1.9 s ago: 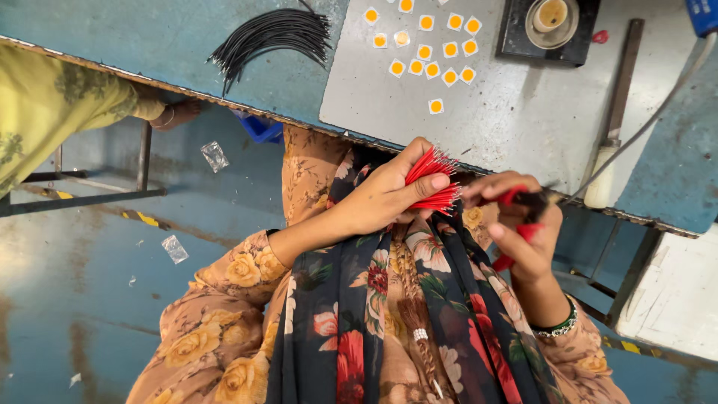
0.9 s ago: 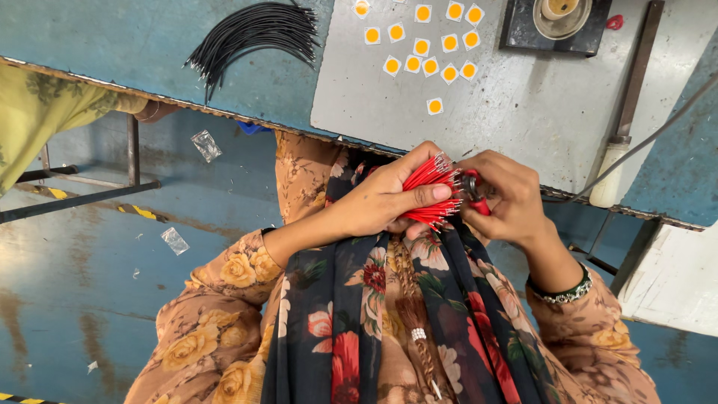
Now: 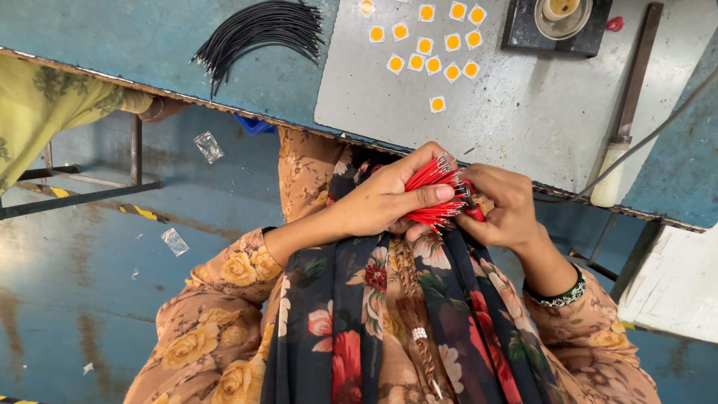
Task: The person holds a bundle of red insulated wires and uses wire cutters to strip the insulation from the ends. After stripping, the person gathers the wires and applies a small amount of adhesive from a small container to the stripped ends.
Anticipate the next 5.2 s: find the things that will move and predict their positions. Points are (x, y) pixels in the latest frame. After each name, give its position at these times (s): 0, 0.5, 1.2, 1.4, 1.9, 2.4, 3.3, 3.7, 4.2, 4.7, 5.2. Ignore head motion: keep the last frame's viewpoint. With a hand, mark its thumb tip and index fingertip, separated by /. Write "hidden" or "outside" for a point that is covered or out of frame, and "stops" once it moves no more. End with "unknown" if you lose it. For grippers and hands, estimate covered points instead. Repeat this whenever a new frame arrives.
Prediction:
bundle of red wires: (435, 191) (436, 194) (435, 195) (435, 197) (435, 196) (436, 198) (436, 200) stops
left hand: (449, 191)/(452, 187) (449, 192)/(456, 187) (450, 195)/(455, 190) (451, 196)/(455, 189) (452, 195)/(451, 189) (452, 199)/(452, 189) (454, 202)/(454, 192) stops
right hand: (459, 211)/(459, 180) (456, 217)/(457, 182) (462, 212)/(461, 184) (463, 217)/(461, 185) (466, 221)/(461, 186) (465, 221)/(462, 189) (469, 216)/(466, 188) (474, 219)/(467, 190) (473, 218)/(465, 190) (475, 219)/(466, 190) (473, 214)/(468, 193)

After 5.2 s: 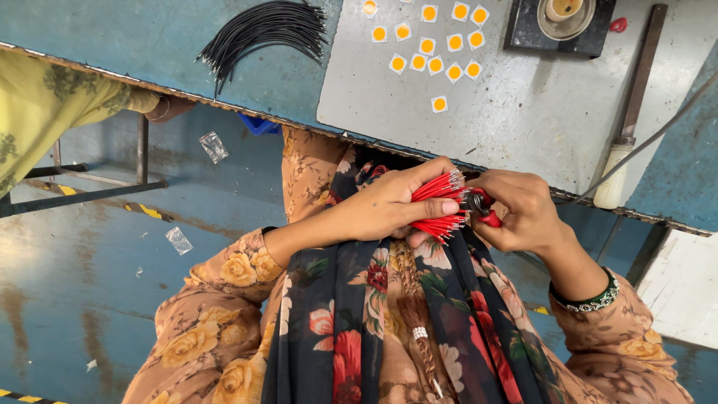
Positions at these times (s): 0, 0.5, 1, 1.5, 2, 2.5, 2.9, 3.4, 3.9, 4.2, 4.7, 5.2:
red-handled wire cutters: (481, 206) (478, 206) (481, 206) (496, 199) (485, 198) (479, 202) (481, 200) (475, 204) stops
left hand: (457, 207)/(455, 200) (455, 204)/(457, 197) (456, 205)/(456, 198) (452, 195)/(450, 186) (450, 198)/(455, 189) (453, 200)/(462, 188) (452, 200)/(451, 191) (454, 202)/(453, 200) (454, 202)/(453, 198) (454, 204)/(455, 199) (453, 203)/(454, 189) (454, 204)/(455, 193)
right hand: (476, 214)/(470, 193) (477, 219)/(468, 188) (474, 213)/(470, 192) (475, 205)/(472, 178) (476, 209)/(468, 175) (473, 215)/(468, 183) stops

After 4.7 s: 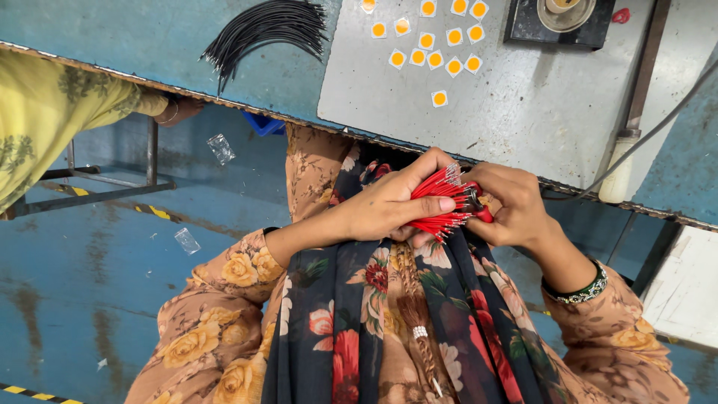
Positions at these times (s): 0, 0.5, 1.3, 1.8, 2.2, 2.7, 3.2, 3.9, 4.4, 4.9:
red-handled wire cutters: (476, 203) (477, 205) (488, 193) (480, 200) (480, 202) (480, 202) (481, 199) (487, 202) (492, 199) (485, 198)
right hand: (467, 215)/(464, 183) (468, 214)/(466, 185) (474, 198)/(473, 179) (473, 211)/(468, 183) (471, 215)/(466, 183) (472, 211)/(470, 183) (470, 209)/(472, 179) (478, 208)/(477, 186) (482, 197)/(479, 180) (478, 206)/(473, 179)

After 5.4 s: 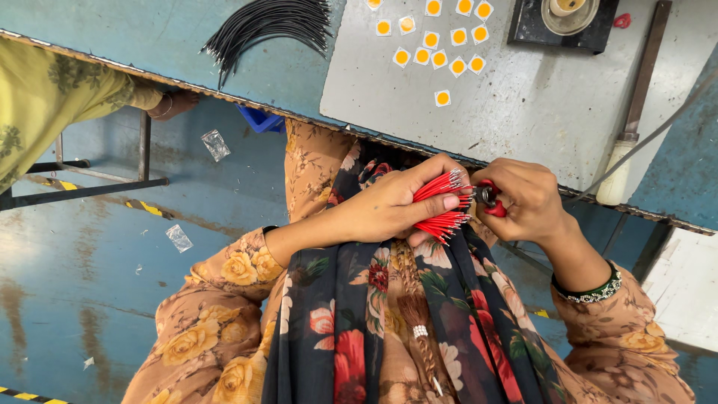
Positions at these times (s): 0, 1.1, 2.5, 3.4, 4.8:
left hand: (457, 201)/(464, 194) (447, 194)/(465, 168) (447, 186)/(450, 180) (454, 197)/(457, 194) (453, 202)/(457, 189)
right hand: (482, 202)/(479, 183) (479, 214)/(487, 185) (487, 194)/(489, 169) (477, 205)/(476, 179) (471, 211)/(472, 190)

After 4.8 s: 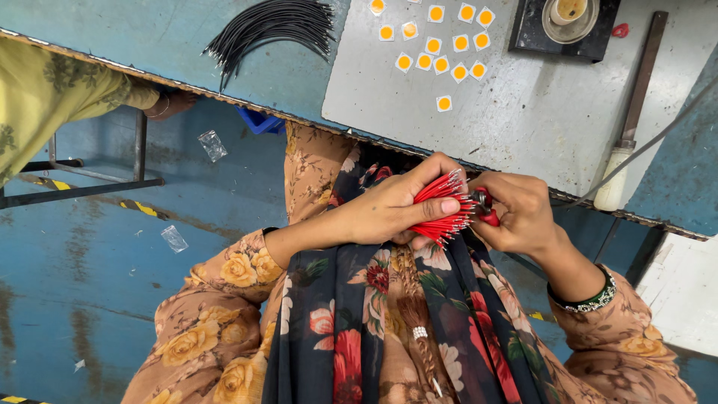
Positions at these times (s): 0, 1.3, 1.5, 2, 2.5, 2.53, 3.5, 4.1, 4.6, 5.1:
bundle of red wires: (442, 208) (448, 152) (449, 150) (440, 180) (445, 197) (445, 197) (447, 198) (445, 199) (445, 195) (447, 193)
red-handled wire cutters: (482, 205) (477, 199) (477, 199) (510, 167) (484, 183) (484, 185) (483, 194) stops
left hand: (455, 204)/(459, 191) (459, 149)/(443, 141) (453, 148)/(443, 140) (450, 172)/(462, 168) (455, 188)/(461, 190) (457, 188)/(462, 189) (465, 191)/(468, 188) (457, 193)/(459, 196) (458, 188)/(477, 172) (459, 184)/(457, 194)
right hand: (471, 213)/(473, 193) (459, 208)/(435, 194) (460, 212)/(440, 197) (494, 153)/(493, 133) (469, 190)/(467, 161) (469, 191)/(467, 162) (467, 192)/(465, 171) (468, 198)/(463, 168) (464, 189)/(459, 151) (451, 194)/(445, 191)

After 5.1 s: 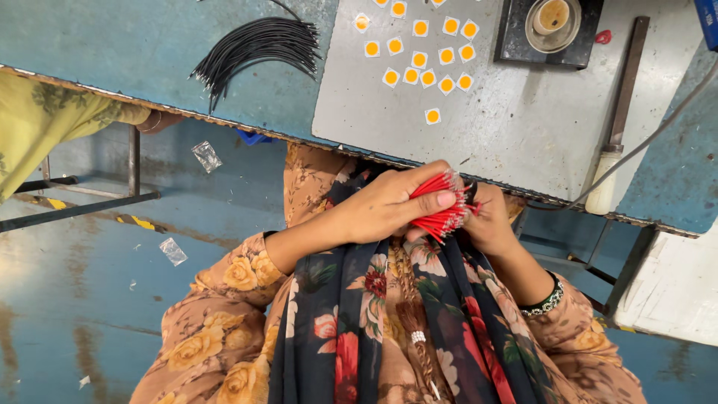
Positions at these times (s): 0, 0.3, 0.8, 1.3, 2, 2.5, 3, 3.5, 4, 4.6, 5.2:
left hand: (449, 196)/(449, 204) (449, 200)/(453, 201) (450, 204)/(455, 204) (450, 204)/(458, 217) (452, 201)/(451, 214) (455, 202)/(453, 216) (453, 203)/(455, 215) (453, 207)/(469, 211) (454, 208)/(474, 202) (454, 207)/(465, 213) (455, 209)/(460, 216)
right hand: (444, 203)/(438, 200) (450, 214)/(446, 188) (461, 213)/(451, 192) (455, 202)/(454, 172) (462, 200)/(458, 169) (467, 193)/(464, 172) (467, 190)/(465, 178) (464, 202)/(460, 174) (465, 199)/(463, 174) (469, 194)/(467, 173) (464, 200)/(464, 178)

